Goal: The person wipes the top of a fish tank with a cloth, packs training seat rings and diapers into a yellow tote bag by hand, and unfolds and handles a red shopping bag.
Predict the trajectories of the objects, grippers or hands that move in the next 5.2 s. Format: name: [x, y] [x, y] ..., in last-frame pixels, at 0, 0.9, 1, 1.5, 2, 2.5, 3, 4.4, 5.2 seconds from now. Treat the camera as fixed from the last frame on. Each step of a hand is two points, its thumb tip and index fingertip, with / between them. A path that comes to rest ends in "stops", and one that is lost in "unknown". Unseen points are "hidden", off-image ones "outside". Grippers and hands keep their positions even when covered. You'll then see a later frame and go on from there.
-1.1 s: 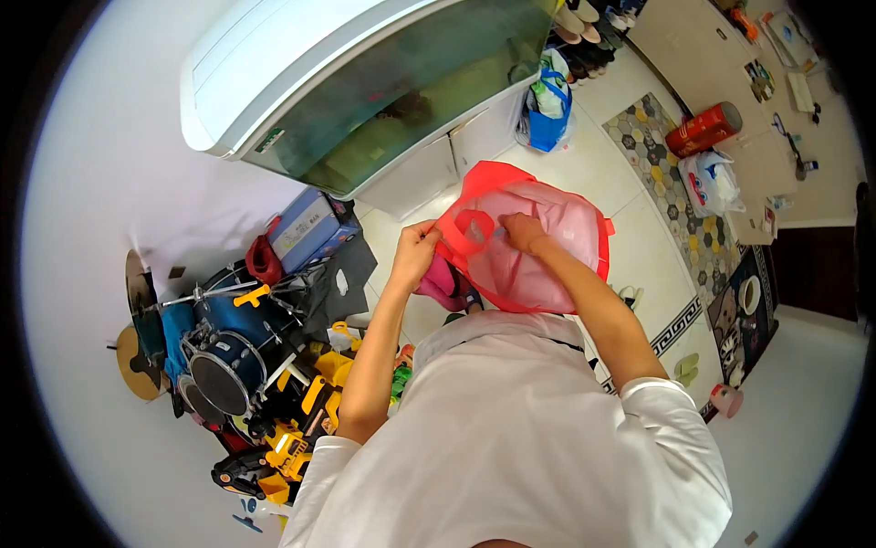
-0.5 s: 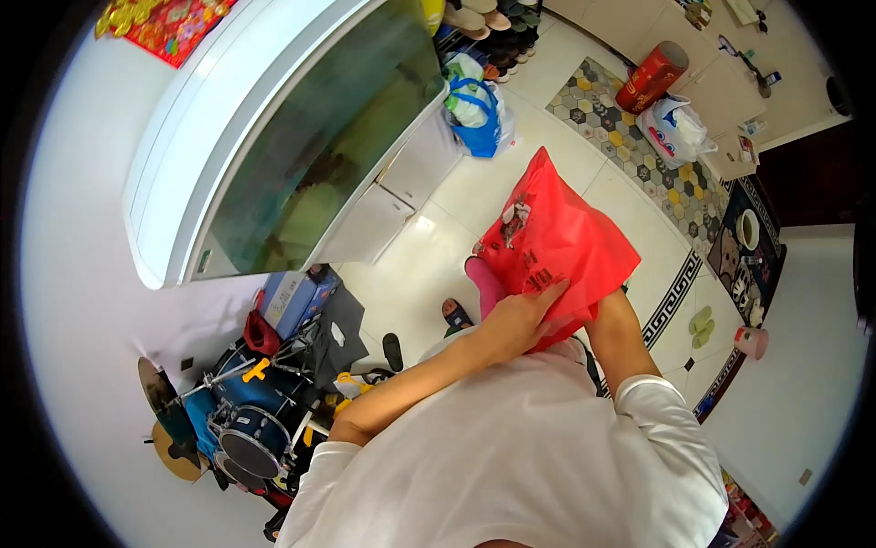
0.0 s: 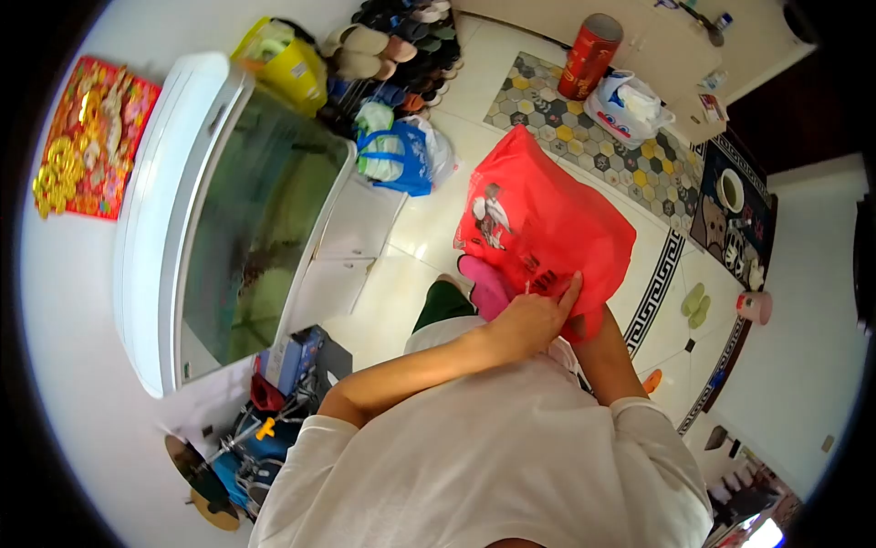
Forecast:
red shopping bag: [545, 226] [601, 92] [599, 81] [599, 74] [616, 89] [607, 56] [613, 23] [606, 29] [599, 13]
pink and black cleaning cloth: [485, 285] [562, 101] [564, 92] [597, 86] [635, 99] [629, 76] [632, 69] [553, 114] [585, 82]
clear plastic wrapper with blue edges: hidden [661, 80] [691, 66] hidden hidden hidden hidden hidden hidden
left hand: [549, 330]/[574, 276] [574, 88]/[575, 89] [572, 79]/[573, 80] [589, 73]/[583, 73] [615, 83]/[604, 88] [613, 61]/[603, 64] [628, 67]/[616, 63] [580, 90]/[553, 64] [565, 52]/[554, 50]
right hand: [538, 249]/[539, 236] [661, 79]/[661, 65] [688, 63]/[693, 59] [669, 89]/[665, 85] [644, 91]/[642, 84] [659, 92]/[641, 64] [661, 37]/[657, 38] outside outside

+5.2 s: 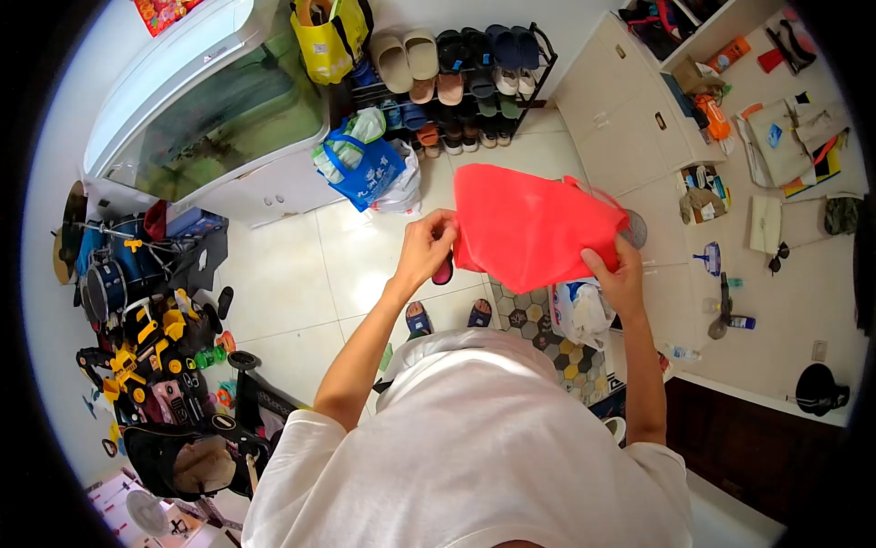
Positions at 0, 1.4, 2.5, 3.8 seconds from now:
red shopping bag: [534, 226] [525, 228] [517, 256] [464, 236]
pink and black cleaning cloth: [442, 270] [427, 301] [398, 300] [440, 330]
left hand: [456, 229]/[456, 218] [450, 224]/[447, 210] [420, 253]/[427, 244] [481, 274]/[469, 245]
right hand: [584, 249]/[588, 232] [609, 263]/[614, 237] [603, 261]/[598, 254] [473, 274]/[473, 229]

